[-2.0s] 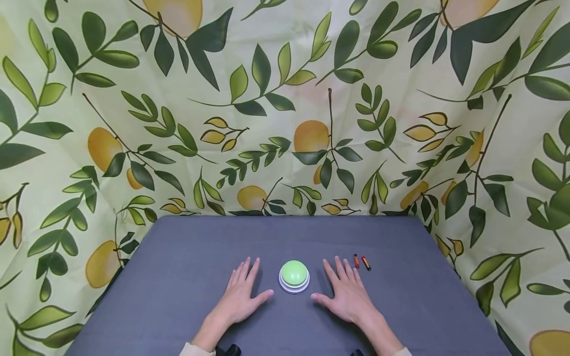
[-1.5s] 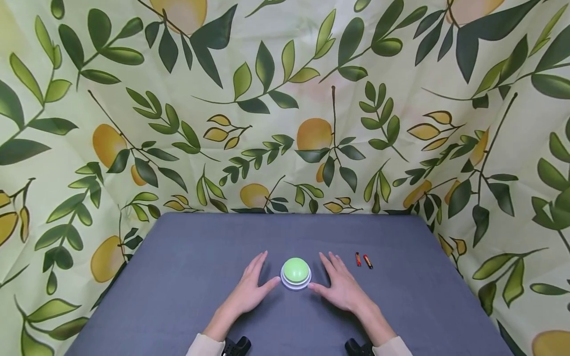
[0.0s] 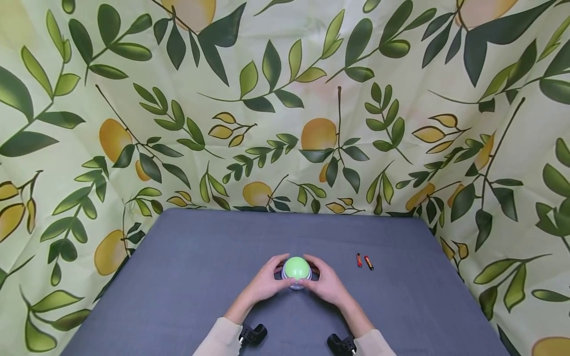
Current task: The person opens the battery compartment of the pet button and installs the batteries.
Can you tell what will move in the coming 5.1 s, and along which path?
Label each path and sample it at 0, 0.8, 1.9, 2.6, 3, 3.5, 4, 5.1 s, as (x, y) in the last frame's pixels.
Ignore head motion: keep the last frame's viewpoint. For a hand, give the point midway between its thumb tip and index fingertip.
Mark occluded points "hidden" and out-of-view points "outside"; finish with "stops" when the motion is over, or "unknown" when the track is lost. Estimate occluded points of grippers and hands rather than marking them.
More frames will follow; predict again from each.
green and white pet button: (297, 271) (298, 271) (301, 264) (301, 259) (301, 256) (303, 254) (303, 256) (309, 254)
left hand: (295, 269) (297, 272) (300, 263) (299, 257) (297, 251) (297, 251) (296, 254) (300, 250)
right hand: (303, 271) (304, 272) (308, 265) (308, 261) (309, 261) (311, 260) (312, 259) (321, 251)

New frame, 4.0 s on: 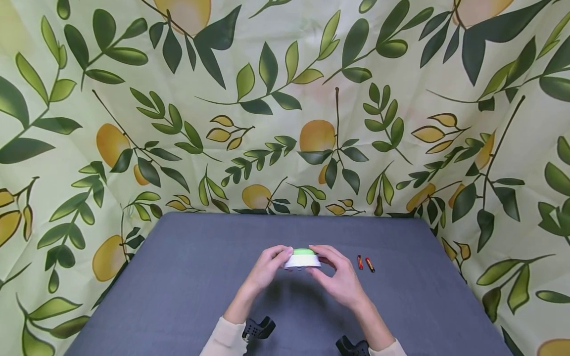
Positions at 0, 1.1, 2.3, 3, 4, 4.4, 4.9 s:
left hand: (296, 257) (299, 253) (297, 251) (303, 258) (306, 260) (311, 261) (314, 263)
right hand: (311, 263) (321, 254) (313, 261) (316, 261) (317, 257) stops

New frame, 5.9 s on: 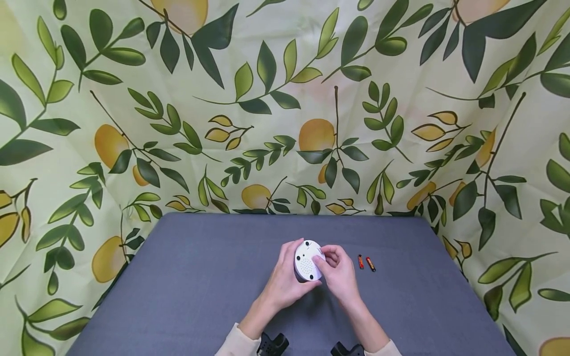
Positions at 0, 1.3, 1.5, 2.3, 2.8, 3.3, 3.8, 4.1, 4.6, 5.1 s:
white battery compartment cover: (317, 255) (325, 251) (329, 251) (326, 256) stops
left hand: (314, 264) (311, 260) (307, 259) (305, 257) stops
right hand: (320, 256) (334, 252) (337, 250) (332, 254) (330, 257) (330, 258) (338, 252) (345, 253) (360, 255) (371, 260)

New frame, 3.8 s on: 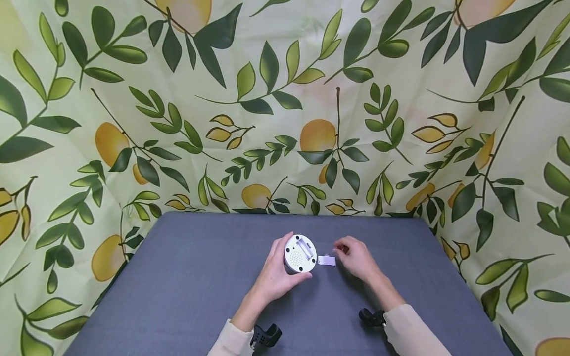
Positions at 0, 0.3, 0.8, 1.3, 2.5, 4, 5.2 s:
red and black battery: hidden hidden hidden hidden (369, 263) (363, 260) (339, 260)
right hand: (338, 252) (345, 253) (360, 256) (371, 260) (371, 266) (366, 263) (339, 263)

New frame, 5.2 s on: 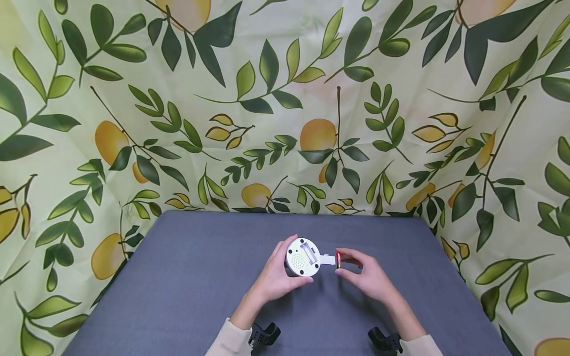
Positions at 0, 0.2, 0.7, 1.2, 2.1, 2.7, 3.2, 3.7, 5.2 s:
red and black battery: (338, 259) (336, 258) (328, 256) (321, 255) (314, 257) stops
right hand: (339, 262) (336, 262) (328, 258) (322, 259) (315, 261) (318, 259) (315, 259) (315, 259) (320, 262)

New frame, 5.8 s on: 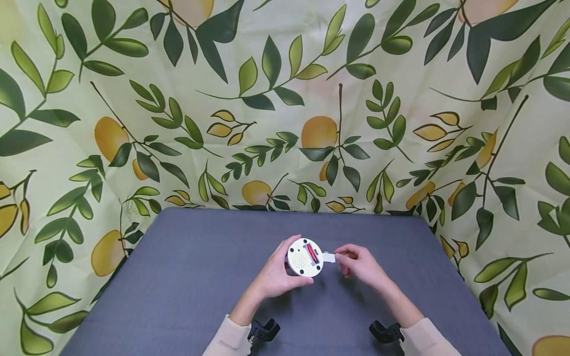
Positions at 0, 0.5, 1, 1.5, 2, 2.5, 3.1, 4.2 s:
red and black battery: (360, 258) (360, 258) (360, 258) (360, 258) (360, 260) (361, 259) (354, 256) (339, 253)
right hand: (339, 258) (353, 253) (362, 251) (362, 256) (361, 260) (363, 260) (356, 258) (342, 256)

